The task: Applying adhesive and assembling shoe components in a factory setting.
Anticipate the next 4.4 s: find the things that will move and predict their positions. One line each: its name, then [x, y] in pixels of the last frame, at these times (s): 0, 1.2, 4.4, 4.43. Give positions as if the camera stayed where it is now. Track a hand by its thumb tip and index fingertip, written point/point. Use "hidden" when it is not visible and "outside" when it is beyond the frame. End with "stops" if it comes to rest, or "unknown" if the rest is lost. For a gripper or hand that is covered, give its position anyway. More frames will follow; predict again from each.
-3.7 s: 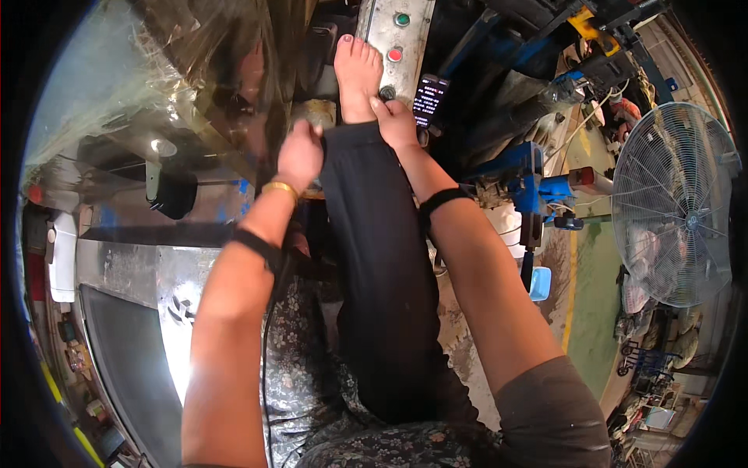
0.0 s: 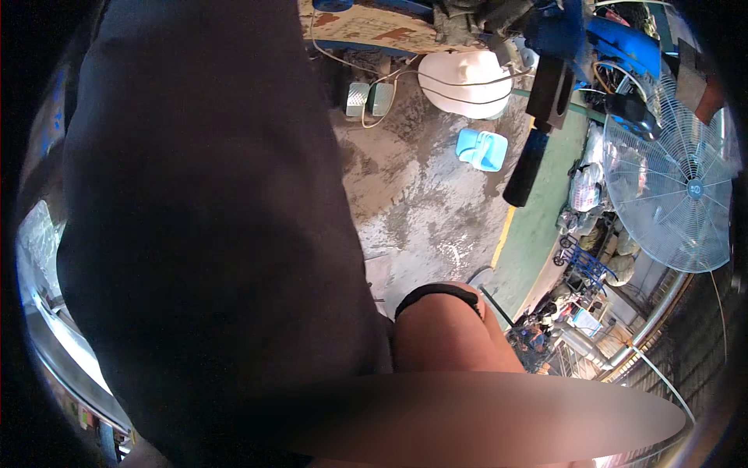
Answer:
right hand: outside/[232, 413] [274, 359]/[198, 350] unknown

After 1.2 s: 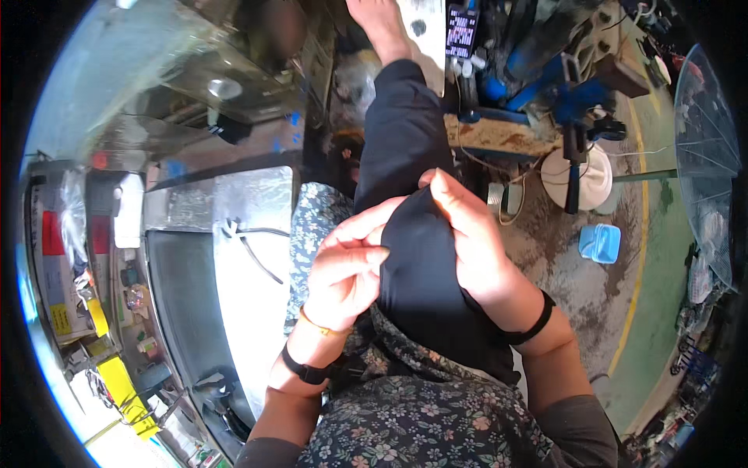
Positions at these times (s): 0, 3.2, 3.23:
left hand: [375, 266]/[406, 205] [227, 358]/[219, 347] [227, 359]/[219, 349]
right hand: [448, 176]/[421, 182] outside outside

